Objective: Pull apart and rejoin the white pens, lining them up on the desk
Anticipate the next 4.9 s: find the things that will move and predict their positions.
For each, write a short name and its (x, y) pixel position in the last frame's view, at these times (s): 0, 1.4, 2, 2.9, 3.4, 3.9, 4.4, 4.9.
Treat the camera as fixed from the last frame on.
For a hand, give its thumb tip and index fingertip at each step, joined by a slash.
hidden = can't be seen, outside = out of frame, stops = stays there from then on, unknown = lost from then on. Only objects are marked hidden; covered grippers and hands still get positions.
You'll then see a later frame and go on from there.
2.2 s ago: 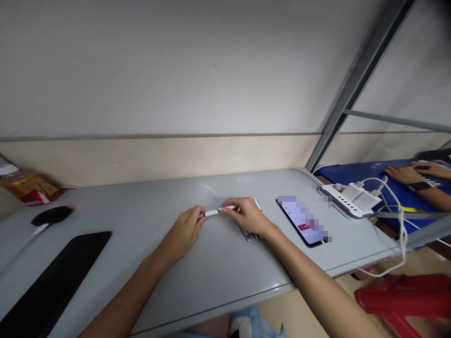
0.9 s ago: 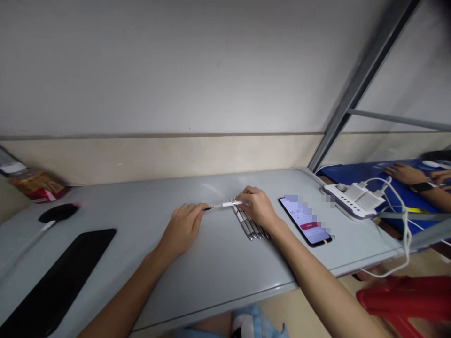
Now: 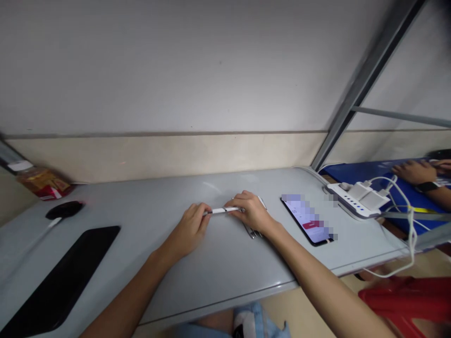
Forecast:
white pen with grey grip: (223, 210) (225, 202) (228, 204) (223, 207) (219, 216) (249, 202) (253, 200) (252, 201)
left hand: (210, 216)/(212, 216) (201, 203)/(200, 212) (206, 211)/(203, 213) (208, 210)/(205, 215) (202, 221)/(207, 227) (214, 217)/(218, 218) (211, 215)/(211, 220) (202, 215)/(199, 221)
right hand: (229, 212)/(225, 209) (233, 203)/(228, 205) (235, 202)/(237, 213) (229, 209)/(224, 209) (225, 216)/(223, 223) (247, 182)/(238, 181) (252, 180)/(248, 176) (251, 181)/(247, 177)

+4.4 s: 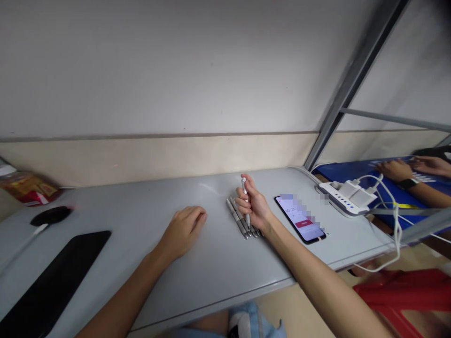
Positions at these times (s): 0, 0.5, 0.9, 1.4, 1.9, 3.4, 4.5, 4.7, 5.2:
white pen with grey grip: (247, 201) (246, 202) (246, 202) (246, 200) (228, 209) hidden hidden hidden hidden
bunch of white pens: (243, 220) (243, 220) (243, 220) (243, 220) (243, 220) (239, 214) (237, 210) (227, 197) (205, 191)
left hand: (205, 217)/(205, 222) (197, 217)/(193, 224) (178, 209)/(174, 217) (169, 200)/(169, 204) (178, 203)/(175, 211) (184, 206)/(180, 213) (197, 207)/(195, 212) (211, 214)/(212, 204) (225, 216)/(225, 197)
right hand: (245, 181)/(242, 177) (244, 182)/(241, 178) (246, 181)/(243, 178) (245, 182)/(241, 182) (223, 205)/(222, 201) (232, 215)/(236, 196) (232, 204)/(233, 185) (222, 195)/(228, 175) (201, 205)/(207, 179)

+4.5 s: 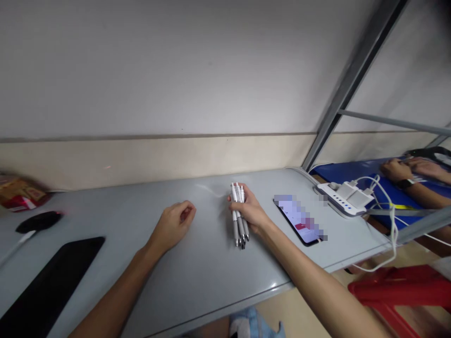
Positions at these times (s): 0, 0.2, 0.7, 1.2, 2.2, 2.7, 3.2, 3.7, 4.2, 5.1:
bunch of white pens: (239, 216) (229, 204) (210, 199) (212, 202) (212, 202) (214, 201) (213, 205) (214, 207) (212, 210) (202, 213)
left hand: (196, 210)/(194, 215) (210, 217)/(211, 207) (225, 220)/(224, 200) (224, 218)/(226, 202) (219, 218)/(225, 204) (218, 221)/(225, 211) (221, 223)/(221, 215) (220, 225)/(221, 226) (217, 223)/(218, 226) (216, 208)/(214, 211)
right hand: (232, 208)/(232, 187) (222, 198)/(228, 178) (200, 209)/(206, 182) (198, 214)/(210, 182) (200, 212)/(206, 187) (205, 211)/(209, 184) (208, 208)/(209, 190) (203, 209)/(214, 194) (201, 208)/(207, 190) (211, 192)/(208, 193)

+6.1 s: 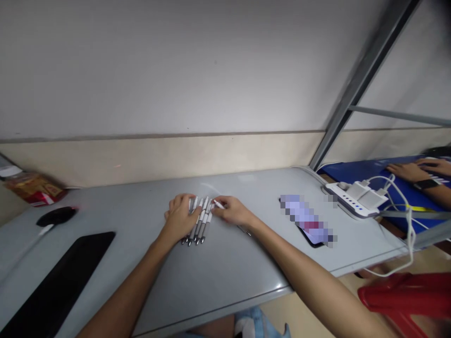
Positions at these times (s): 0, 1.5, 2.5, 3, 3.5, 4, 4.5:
left hand: (199, 206)/(196, 199) (202, 208)/(204, 201) (195, 208)/(201, 197) (193, 210)/(197, 197) (193, 207)/(195, 200) stops

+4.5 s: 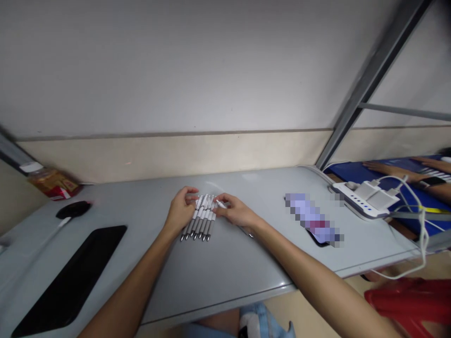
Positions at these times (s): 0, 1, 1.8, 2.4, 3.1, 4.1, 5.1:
white pen with grey grip: (234, 219) (234, 218) (235, 218) (235, 219) (234, 220) (232, 201) (228, 203)
left hand: (196, 203)/(198, 193) (201, 204)/(202, 197) (207, 207)/(206, 198) (208, 206)/(208, 196) (208, 207)/(213, 202) (222, 207)/(224, 203) (214, 206)/(218, 214)
right hand: (214, 210)/(213, 204) (213, 211)/(213, 204) (214, 210)/(215, 204) (214, 210)/(214, 204) (213, 211)/(212, 206) (238, 182)/(238, 180) (238, 203)/(235, 202)

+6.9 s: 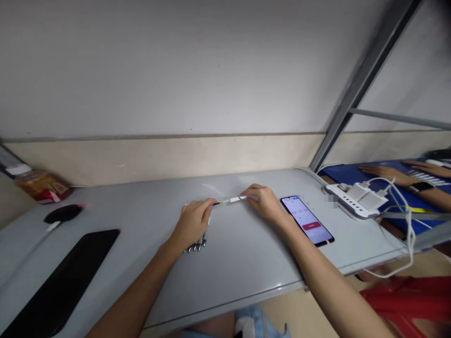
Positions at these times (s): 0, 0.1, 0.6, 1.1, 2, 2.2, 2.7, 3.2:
white pen with grey grip: (237, 199) (235, 199) (225, 206) (223, 205) (224, 205) (223, 204) (221, 206) (227, 199)
left hand: (211, 208)/(217, 205) (211, 208)/(217, 205) (215, 210)/(216, 213) (215, 209)/(217, 212) (215, 209)/(217, 211) (214, 209)/(217, 211) (211, 208)/(213, 215) (210, 205)/(214, 209)
right hand: (248, 198)/(240, 196) (245, 199)/(238, 197) (233, 206)/(230, 204) (236, 206)/(235, 209) (236, 203)/(237, 210) (235, 209)/(234, 203) (234, 208)/(229, 204) (239, 191)/(237, 198)

